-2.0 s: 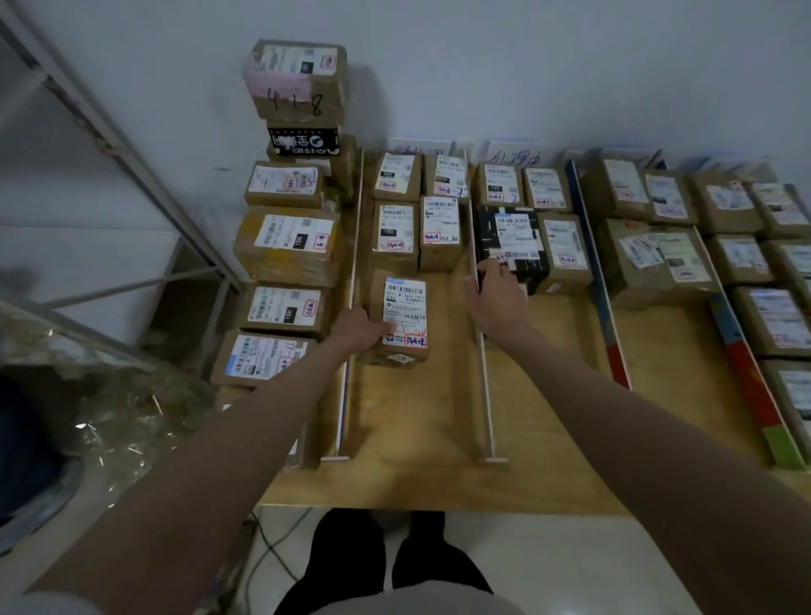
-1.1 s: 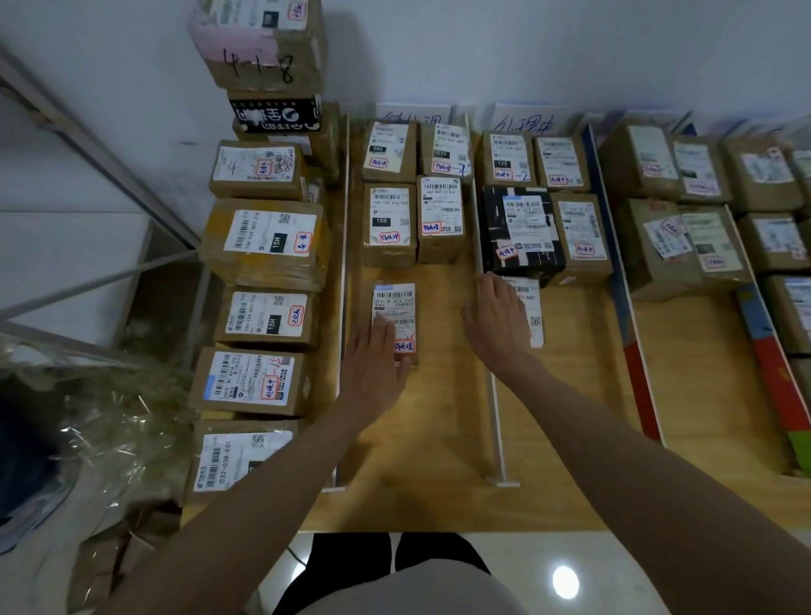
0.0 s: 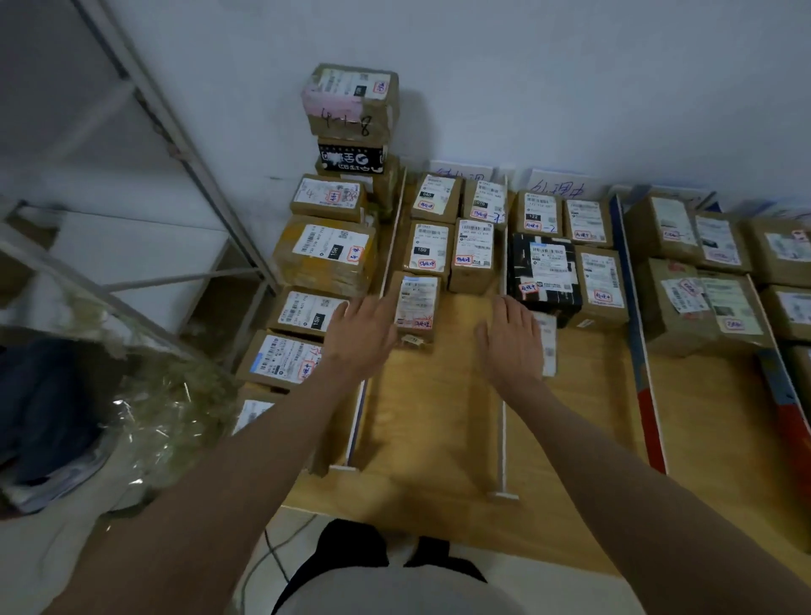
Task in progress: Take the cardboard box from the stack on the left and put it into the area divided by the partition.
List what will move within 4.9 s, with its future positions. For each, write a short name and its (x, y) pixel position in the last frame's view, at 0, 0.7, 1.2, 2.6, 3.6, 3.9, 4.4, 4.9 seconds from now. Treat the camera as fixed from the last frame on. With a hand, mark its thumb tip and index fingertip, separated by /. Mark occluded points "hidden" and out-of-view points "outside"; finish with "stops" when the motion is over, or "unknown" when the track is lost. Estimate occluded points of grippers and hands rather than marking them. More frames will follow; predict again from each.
cardboard box with 032 label: (257, 416) (255, 441) (224, 451) (376, 447) (810, 576) (809, 491) (732, 405) (704, 384)
left hand: (394, 324)/(383, 302) (245, 426)/(238, 394) (221, 452)/(209, 410) (322, 394)/(336, 357) (669, 496)/(656, 449) (680, 438)/(660, 408) (666, 395)/(637, 375) (659, 386)/(625, 366)
right hand: (484, 321)/(496, 299) (310, 428)/(321, 407) (274, 453)/(282, 445) (410, 449)/(428, 445) outside outside (753, 419)/(744, 412) (727, 401)/(721, 393)

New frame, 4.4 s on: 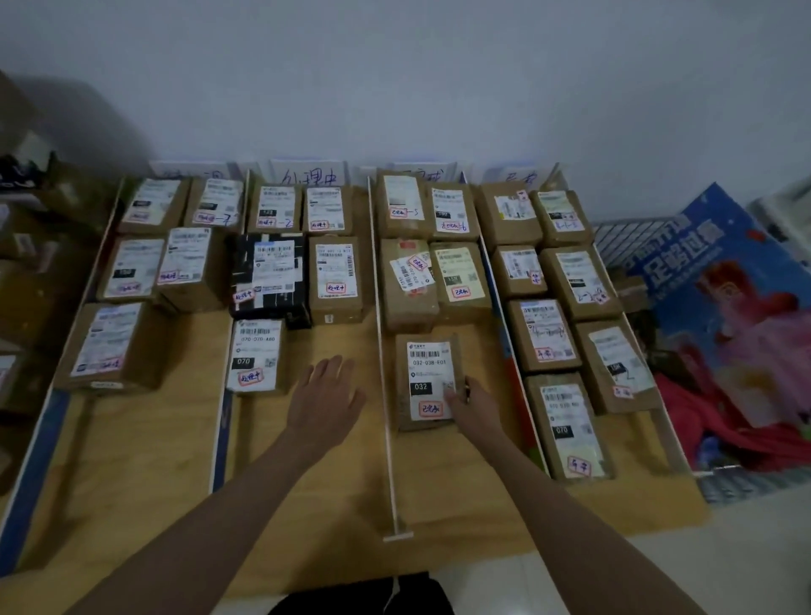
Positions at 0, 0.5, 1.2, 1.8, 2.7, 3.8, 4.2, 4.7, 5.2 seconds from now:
cardboard box with 032 label: (427, 380) (422, 362) (413, 365) stops
left hand: (360, 388)/(348, 370) (364, 377)/(347, 360) (365, 372)/(345, 348) (256, 433)/(227, 404) outside outside outside outside outside
right hand: (447, 389)/(450, 382) (442, 373)/(444, 364) (445, 347)/(454, 337) (386, 363)/(387, 333) (14, 518)/(40, 468) outside outside outside outside

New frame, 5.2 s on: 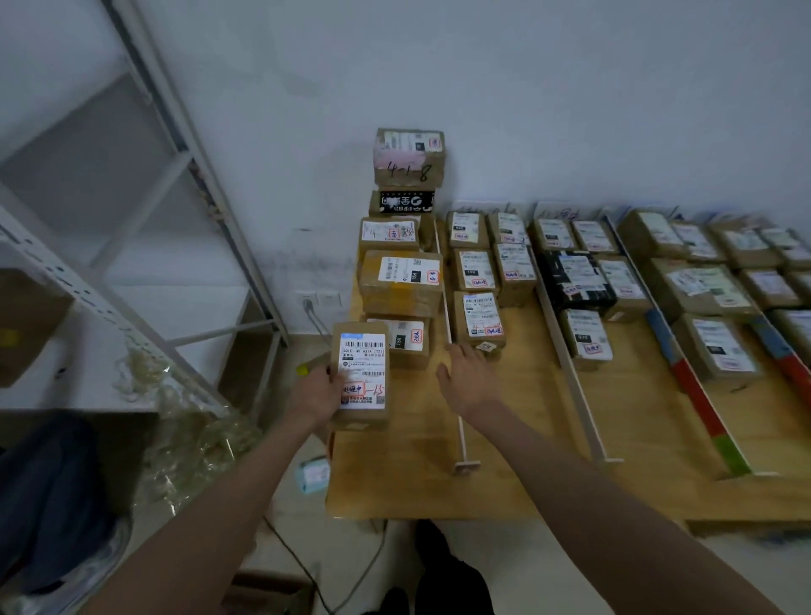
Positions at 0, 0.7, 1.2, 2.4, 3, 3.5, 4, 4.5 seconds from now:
cardboard box with blue-striped label: (361, 373) (496, 374) (647, 399) (642, 349) (649, 341) stops
left hand: (346, 367)/(343, 379) (492, 362)/(479, 370) (658, 389)/(639, 399) (652, 337)/(634, 347) (659, 328)/(643, 331) (736, 321)/(693, 302) (689, 366)/(640, 353) (538, 405)/(496, 384)
right hand: (441, 360)/(446, 345) (610, 389)/(617, 372) (789, 426)/(783, 410) (756, 319)/(749, 311) (767, 312)/(759, 305) outside/(802, 288) (776, 330)/(757, 308) (633, 374)/(620, 351)

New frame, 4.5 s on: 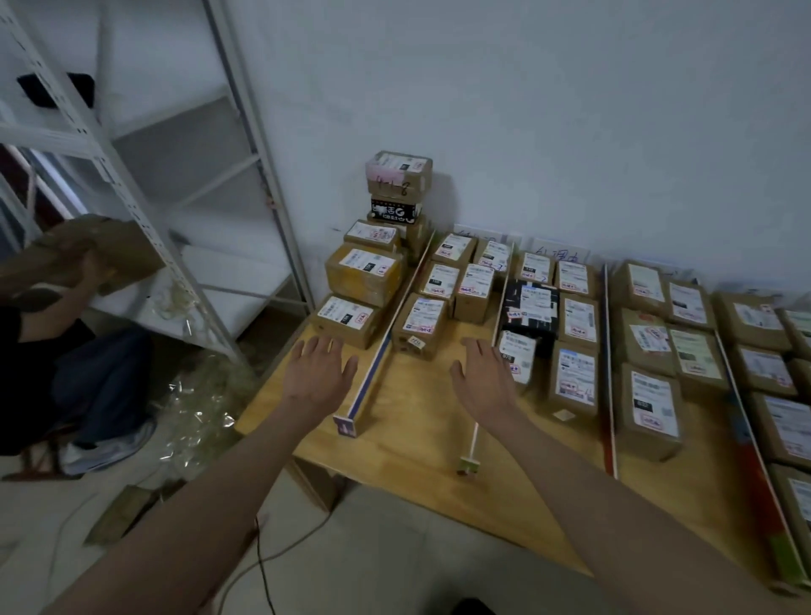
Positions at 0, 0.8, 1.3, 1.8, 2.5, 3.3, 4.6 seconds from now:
small cardboard box with 158 label: (346, 318) (346, 318) (348, 316) (316, 341) (317, 337) (379, 324) (733, 589)
left hand: (355, 353)/(340, 334) (314, 302)/(307, 295) (328, 316)/(324, 302) (313, 334)/(307, 307) (312, 323)/(308, 321) (347, 291)/(361, 281) (641, 485)/(634, 459)
right hand: (458, 359)/(463, 342) (373, 306)/(380, 298) (358, 325)/(365, 317) (320, 345)/(334, 341) (317, 331)/(327, 346) (380, 320)/(385, 340) (763, 607)/outside

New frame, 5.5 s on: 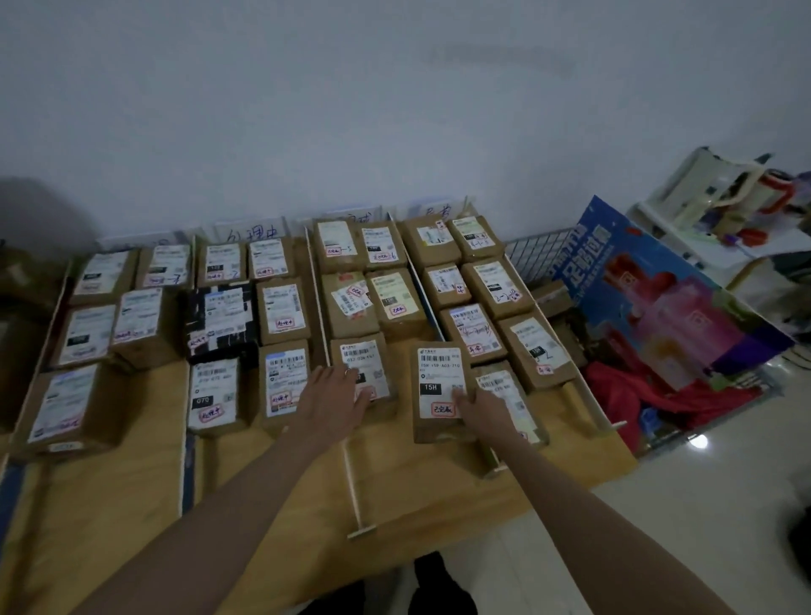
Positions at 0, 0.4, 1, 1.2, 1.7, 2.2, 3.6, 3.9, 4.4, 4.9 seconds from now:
small cardboard box with 158 label: (441, 391) (435, 371) (416, 364) stops
larger cardboard box with yellow tape: (13, 361) (13, 361) (13, 361) (13, 361) (13, 361) (13, 361) (13, 361) (13, 361) outside outside
left hand: (369, 386)/(356, 370) (391, 374)/(376, 359) (385, 372)/(377, 366) (385, 373)/(378, 368) (391, 368)/(379, 366) (366, 328)/(349, 320) outside outside outside outside
right hand: (451, 387)/(457, 400) (447, 369)/(450, 381) (427, 364)/(436, 375) (421, 362)/(430, 370) (428, 373)/(435, 345) (439, 306)/(438, 300) outside outside outside outside

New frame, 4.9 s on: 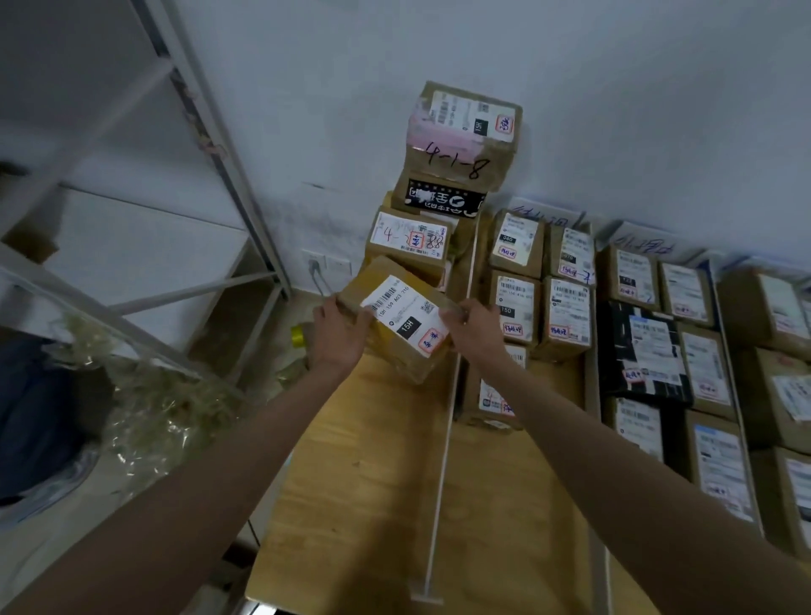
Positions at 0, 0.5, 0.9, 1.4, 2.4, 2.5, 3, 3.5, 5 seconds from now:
larger cardboard box with yellow tape: (400, 317) (389, 314) (388, 338) (493, 415) outside outside outside outside outside
left hand: (375, 302)/(347, 298) (379, 311)/(370, 308) (379, 341)/(370, 340) (511, 457)/(490, 443) outside outside outside outside outside
right hand: (441, 308)/(448, 312) (414, 341)/(424, 350) (469, 376)/(479, 360) (630, 538)/(648, 505) outside outside outside outside outside

